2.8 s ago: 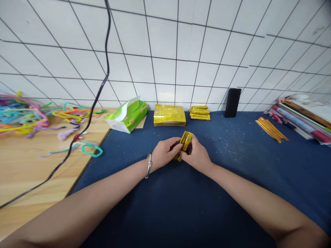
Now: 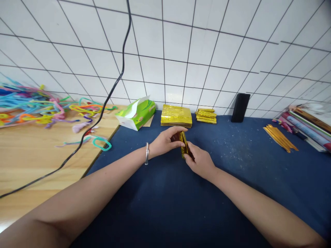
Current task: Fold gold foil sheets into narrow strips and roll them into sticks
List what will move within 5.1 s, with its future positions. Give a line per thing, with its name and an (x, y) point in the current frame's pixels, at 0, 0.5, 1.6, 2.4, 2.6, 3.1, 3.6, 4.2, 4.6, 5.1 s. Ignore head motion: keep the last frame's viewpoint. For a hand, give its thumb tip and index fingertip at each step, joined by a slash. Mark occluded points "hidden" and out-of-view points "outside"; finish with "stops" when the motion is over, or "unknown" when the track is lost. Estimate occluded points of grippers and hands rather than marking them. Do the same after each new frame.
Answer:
left hand: (185, 145)/(187, 131) (181, 137)/(177, 133) (187, 143)/(186, 144) (185, 142)/(187, 142) stops
right hand: (187, 155)/(185, 142) (193, 147)/(191, 137) (194, 145)/(197, 142) (194, 145)/(196, 142) stops

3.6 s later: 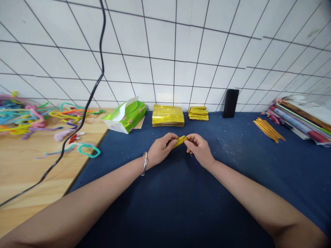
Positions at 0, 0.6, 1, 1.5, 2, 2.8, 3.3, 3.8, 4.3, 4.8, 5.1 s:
left hand: (176, 140)/(179, 140) (177, 143)/(179, 140) (176, 141)/(178, 140) (177, 142)/(177, 139) (177, 144)/(178, 141) (176, 144)/(178, 141) (177, 145)/(179, 143) (177, 145)/(179, 143) stops

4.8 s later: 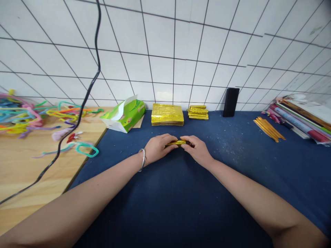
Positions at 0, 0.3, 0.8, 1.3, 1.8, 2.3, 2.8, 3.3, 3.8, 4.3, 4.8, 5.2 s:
right hand: (184, 145)/(180, 138) (183, 145)/(180, 141) (185, 146)/(181, 142) (186, 146)/(181, 143) (188, 146)/(182, 146) (188, 146)/(183, 146) (189, 146)/(187, 145) (187, 143)/(185, 142) (188, 141)/(185, 141) (187, 142)/(187, 144) stops

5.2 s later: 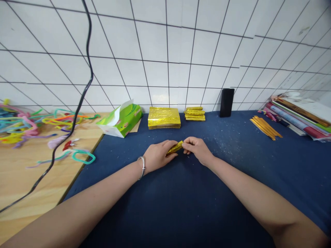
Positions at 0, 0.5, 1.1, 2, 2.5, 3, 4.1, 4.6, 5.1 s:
left hand: (176, 154)/(178, 144) (174, 152)/(177, 144) (175, 155)/(179, 148) (175, 154)/(179, 145) (174, 150)/(178, 145) (172, 149)/(176, 145) (170, 148)/(176, 143) (171, 149)/(177, 144) (174, 153)/(175, 149)

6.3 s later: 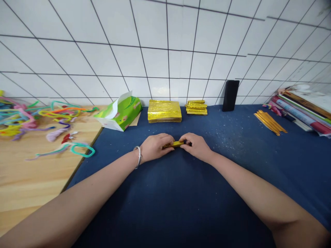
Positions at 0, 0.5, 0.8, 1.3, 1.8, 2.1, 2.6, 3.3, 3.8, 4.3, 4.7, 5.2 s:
folded gold foil strip: (176, 144) (168, 143) (168, 143) (168, 140) (161, 145) (160, 148) stops
left hand: (173, 148)/(172, 146) (162, 150)/(161, 142) (157, 149)/(156, 143) (156, 140)/(154, 134) (154, 146)/(148, 140) (149, 148)/(149, 148) (148, 145)/(149, 143) (148, 145)/(149, 144) (149, 147)/(149, 146) (150, 146)/(149, 146) (150, 147)/(149, 147) (150, 147)/(148, 150)
right hand: (183, 145)/(180, 143) (183, 143)/(181, 142) (183, 144)/(180, 142) (183, 143)/(182, 141) (177, 152)/(177, 150) (175, 154)/(174, 152) (174, 154)/(166, 147) (174, 155)/(164, 148) (173, 154)/(166, 145) stops

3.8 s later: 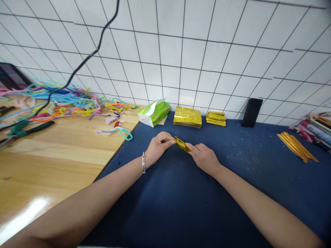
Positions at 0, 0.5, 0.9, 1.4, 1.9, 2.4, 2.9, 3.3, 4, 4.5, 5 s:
left hand: (175, 142)/(175, 141) (175, 141)/(174, 141) (175, 142)/(173, 143) (175, 143)/(172, 144) (175, 141)/(172, 143) (175, 142)/(173, 144) (174, 143)/(174, 146) (174, 142)/(173, 144) (174, 145)/(176, 142) (173, 147)/(175, 144) (173, 151)/(175, 148)

